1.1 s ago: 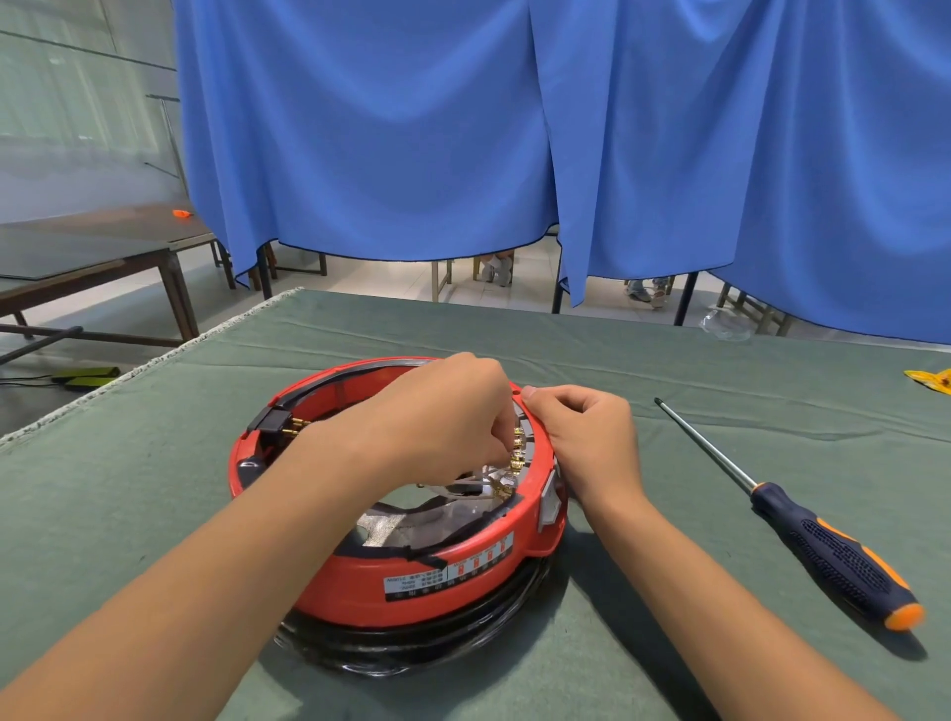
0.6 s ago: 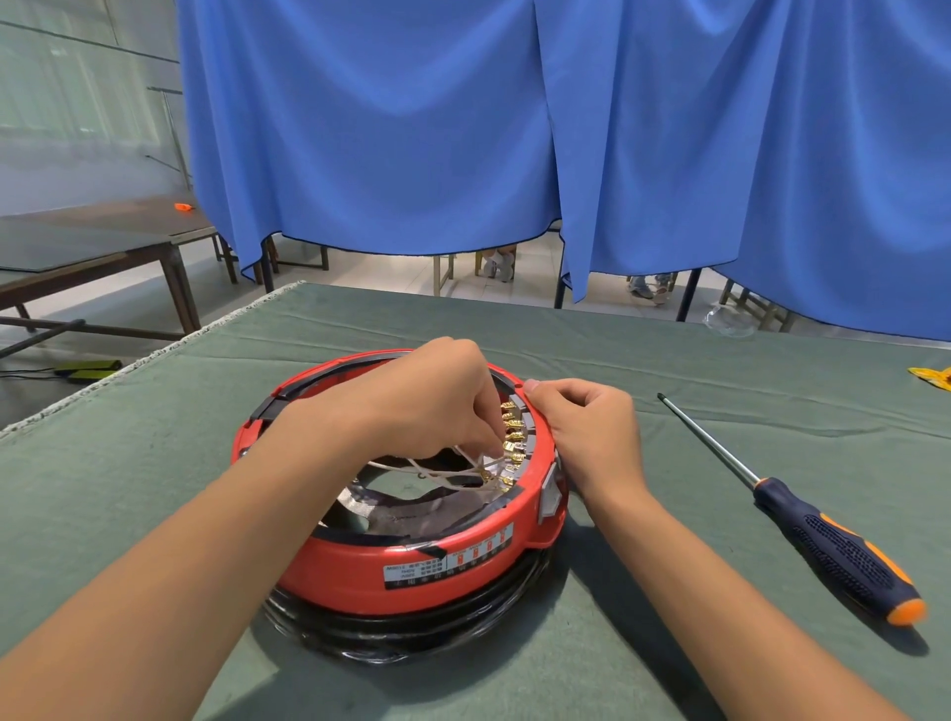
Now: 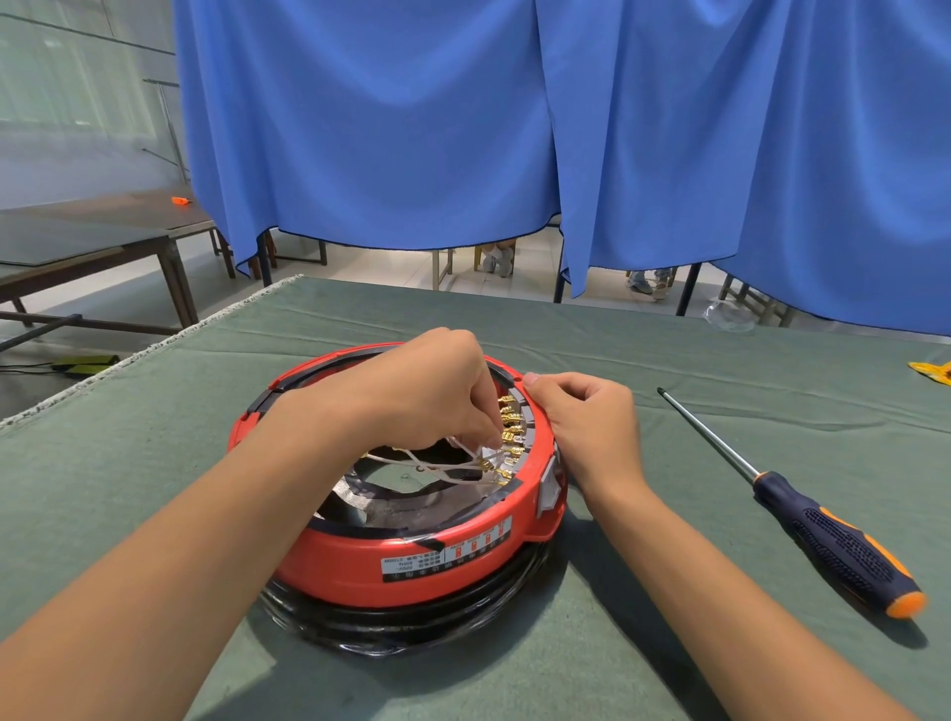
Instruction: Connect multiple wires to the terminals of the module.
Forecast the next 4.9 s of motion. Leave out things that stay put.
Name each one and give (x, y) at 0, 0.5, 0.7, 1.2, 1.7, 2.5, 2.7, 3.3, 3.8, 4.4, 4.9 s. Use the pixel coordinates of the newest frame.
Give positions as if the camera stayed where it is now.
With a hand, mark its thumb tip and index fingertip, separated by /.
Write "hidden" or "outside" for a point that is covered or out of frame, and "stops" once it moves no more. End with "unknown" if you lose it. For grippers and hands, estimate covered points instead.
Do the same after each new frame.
white wires with brass connectors: (464, 464) (464, 463) (463, 463) (463, 468) (462, 465) (463, 469) (487, 439) (461, 467) stops
left hand: (505, 437)/(509, 434) (504, 437)/(508, 439) (507, 438)/(508, 440) (507, 439)/(511, 444) (497, 436)/(507, 440) (490, 429)/(510, 442) (489, 439)/(507, 441) (483, 447)/(494, 458) (486, 444)/(496, 453) (491, 439)/(500, 444) (488, 434)/(500, 440)
right hand: (523, 373)/(514, 390) (523, 374)/(516, 390) (524, 373)/(516, 390) (526, 377)/(515, 395) (514, 386)/(560, 444) (517, 387)/(554, 449) (518, 390)/(556, 450) (513, 392)/(563, 439) (514, 395)/(557, 439) stops

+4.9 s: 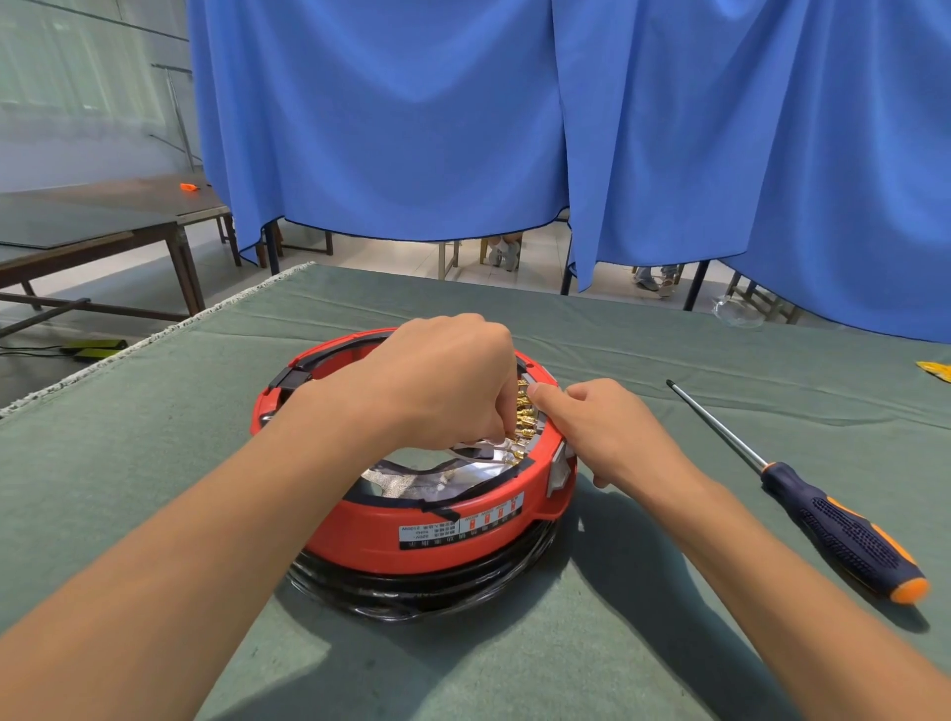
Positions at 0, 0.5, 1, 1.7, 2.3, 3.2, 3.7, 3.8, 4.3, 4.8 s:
white wires with brass connectors: (480, 449) (481, 448) (485, 451) (483, 447) (482, 446) (487, 451) (491, 456) (491, 457) (495, 463) (485, 417)
left hand: (504, 417)/(516, 424) (507, 413)/(516, 421) (500, 414)/(514, 420) (504, 416)/(514, 424) (504, 414)/(514, 422) (501, 421)/(518, 431) (512, 418)/(524, 425) (516, 421)/(527, 430) (508, 424)/(529, 434) (484, 364)/(492, 388)
right hand: (531, 383)/(568, 424) (530, 377)/(571, 423) (531, 379)/(565, 425) (530, 377)/(565, 422) (531, 379)/(559, 425) (532, 377)/(558, 424) (536, 381)/(588, 429) (537, 379)/(588, 428) (534, 377)/(579, 428) (524, 415)/(554, 414)

